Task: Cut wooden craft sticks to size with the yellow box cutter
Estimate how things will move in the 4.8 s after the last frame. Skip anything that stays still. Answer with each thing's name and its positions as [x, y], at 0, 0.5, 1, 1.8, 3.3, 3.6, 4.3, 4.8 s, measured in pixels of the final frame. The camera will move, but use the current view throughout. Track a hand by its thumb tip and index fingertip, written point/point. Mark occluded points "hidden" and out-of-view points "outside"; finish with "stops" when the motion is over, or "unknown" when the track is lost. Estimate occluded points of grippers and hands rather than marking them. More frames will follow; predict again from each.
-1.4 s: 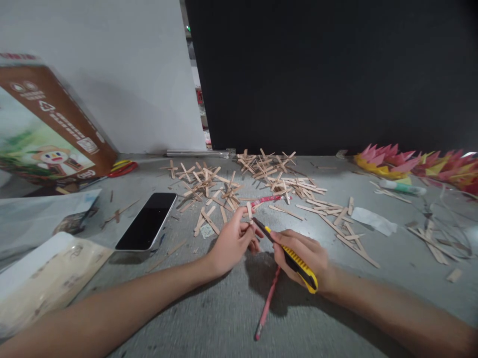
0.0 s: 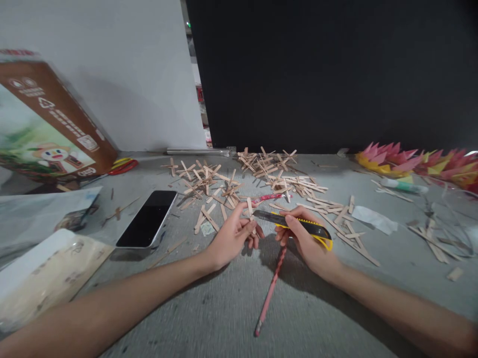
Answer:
yellow and black box cutter: [297, 226] [302, 229] [292, 249] [288, 252] [286, 248] [284, 249] stops
wooden craft stick cross: [251, 211] [251, 211] [255, 210] [255, 214] [259, 218] [259, 220] stops
left hand: [261, 219]/[258, 210] [261, 219]/[257, 211] [259, 217]/[252, 223] [256, 219]/[254, 228] [254, 224]/[252, 231] [253, 223]/[254, 231] [251, 226]/[251, 227] [252, 228]/[252, 230]
right hand: [288, 219]/[284, 220] [293, 221]/[289, 221] [283, 249]/[274, 235] [280, 242]/[269, 230] [276, 242]/[264, 228] [275, 243]/[261, 228] [274, 251]/[262, 235] [272, 249]/[262, 235]

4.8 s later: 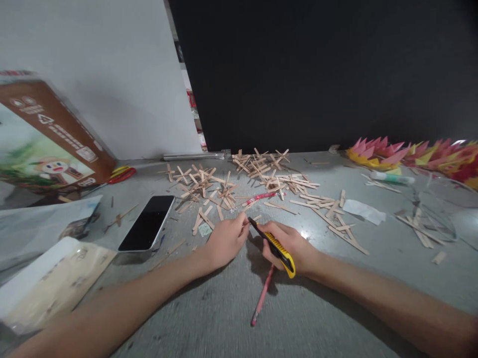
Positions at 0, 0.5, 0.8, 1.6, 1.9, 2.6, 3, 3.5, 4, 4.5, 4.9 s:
yellow and black box cutter: [274, 247] [275, 246] [275, 246] [275, 248] [275, 248] [273, 245] [274, 247] [275, 248] [287, 235] [290, 239] [287, 240]
wooden craft stick cross: [251, 221] [252, 221] [251, 221] [251, 220] [250, 220] [250, 220] [251, 221] [252, 222] [248, 212] [248, 210] [248, 224]
left hand: [247, 226]/[247, 229] [247, 227]/[247, 230] [247, 227]/[247, 230] [247, 226]/[246, 229] [246, 226]/[246, 229] [246, 228]/[247, 230] [246, 228]/[247, 231] [247, 230]/[248, 233] [247, 215]/[245, 220] [244, 213]/[246, 215] [253, 228]/[250, 228]
right hand: [265, 245]/[255, 232] [267, 243]/[257, 233] [266, 244]/[256, 233] [266, 247]/[255, 235] [265, 245]/[255, 233] [265, 245]/[254, 234] [265, 246]/[254, 235] [266, 247]/[254, 235] [275, 233]/[269, 215] [277, 237]/[272, 219] [272, 239]/[266, 219]

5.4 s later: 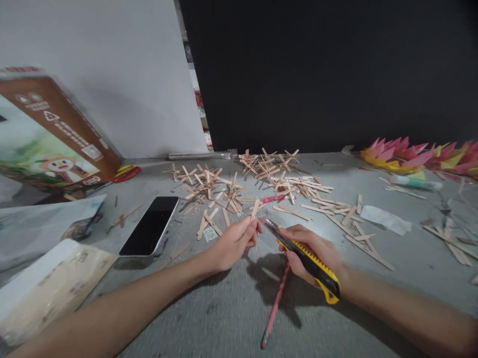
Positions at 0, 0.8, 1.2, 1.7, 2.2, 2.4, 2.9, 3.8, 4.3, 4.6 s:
yellow and black box cutter: [306, 260] [299, 261] [299, 258] [300, 253] [301, 233] [301, 231] [308, 229] [293, 246] [293, 238] [291, 239]
wooden craft stick cross: [254, 212] [255, 214] [255, 214] [254, 214] [253, 211] [253, 211] [262, 205] [274, 215] [276, 219] [278, 220]
left hand: [257, 221]/[260, 236] [258, 227]/[256, 242] [259, 227]/[256, 242] [258, 226]/[255, 241] [258, 222]/[253, 239] [257, 221]/[253, 238] [271, 213]/[265, 229] [282, 230]/[285, 234] [280, 236]/[286, 236] [282, 236]/[284, 241]
right hand: [289, 252]/[282, 234] [281, 257]/[275, 235] [281, 254]/[277, 237] [282, 251]/[278, 236] [288, 230]/[278, 220] [288, 228]/[278, 218] [298, 222]/[289, 214] [284, 236]/[273, 223] [287, 231]/[278, 227] [285, 234]/[279, 230]

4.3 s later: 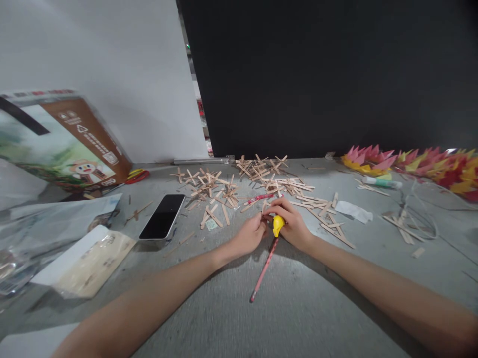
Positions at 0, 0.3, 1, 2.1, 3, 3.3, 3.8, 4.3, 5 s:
yellow and black box cutter: [276, 224] [275, 225] [274, 226] [273, 229] [297, 217] [285, 220] [284, 222] [283, 223] [282, 226]
wooden craft stick cross: [264, 210] [265, 211] [264, 210] [252, 208] [251, 204] stops
left hand: [267, 223]/[272, 224] [268, 223]/[270, 227] [270, 221]/[272, 224] [257, 204]/[258, 216] [260, 208]/[254, 209] [260, 209]/[255, 211] [260, 210]/[255, 208] stops
right hand: [272, 219]/[265, 215] [271, 222]/[265, 218] [272, 222]/[264, 218] [271, 222]/[265, 220] [285, 208]/[277, 209] [273, 218]/[268, 210] [273, 219]/[268, 211] [273, 219]/[267, 212] [272, 223]/[266, 214]

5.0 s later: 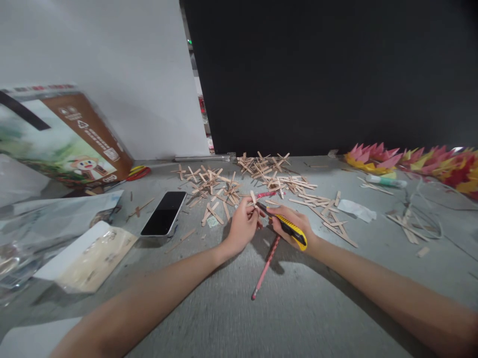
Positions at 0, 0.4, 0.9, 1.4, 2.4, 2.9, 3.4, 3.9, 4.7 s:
yellow and black box cutter: [284, 224] [291, 212] [292, 205] [289, 210] [293, 201] [285, 216] [284, 220] [283, 220] [278, 225]
wooden craft stick cross: [254, 200] [253, 200] [252, 200] [252, 201] [255, 201] [265, 206] stops
left hand: [263, 206]/[259, 205] [263, 205]/[257, 204] [263, 205]/[256, 204] [262, 205]/[257, 205] [264, 206]/[259, 206] [270, 215]/[265, 216] [267, 221]/[269, 217] [269, 219]/[267, 215] [268, 219]/[265, 219]
right hand: [274, 221]/[268, 212] [280, 207]/[274, 204] [284, 200]/[277, 199] [279, 206]/[272, 204] [287, 195]/[278, 194] [273, 208]/[272, 201] [270, 212]/[272, 210] [271, 213]/[272, 212] [272, 217]/[268, 216]

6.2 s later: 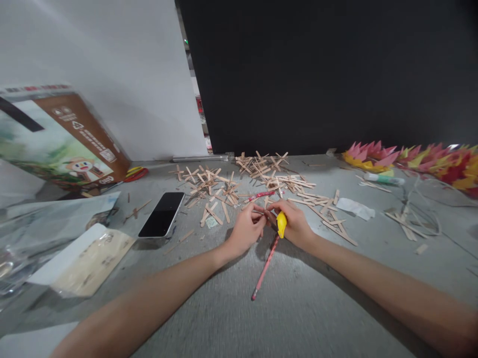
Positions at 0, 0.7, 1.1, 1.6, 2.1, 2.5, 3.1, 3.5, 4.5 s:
yellow and black box cutter: [280, 223] [275, 225] [276, 224] [278, 222] [281, 222] [281, 222] [302, 225] [300, 210] [290, 213]
wooden craft stick cross: [266, 208] [264, 207] [267, 211] [267, 214] [269, 215] [270, 212] [252, 204] [245, 203] [249, 196]
left hand: [266, 217]/[265, 215] [266, 219]/[264, 216] [267, 222]/[266, 221] [267, 221]/[270, 223] [269, 222]/[272, 223] [270, 220]/[270, 219] [262, 207]/[257, 206] [260, 209]/[257, 202] [257, 201]/[255, 204]
right hand: [269, 215]/[270, 213] [275, 219]/[266, 211] [278, 221]/[269, 216] [276, 219]/[271, 217] [273, 217]/[273, 217] [274, 217]/[276, 217] [293, 215]/[283, 208] [296, 197]/[279, 204] [281, 213]/[275, 202]

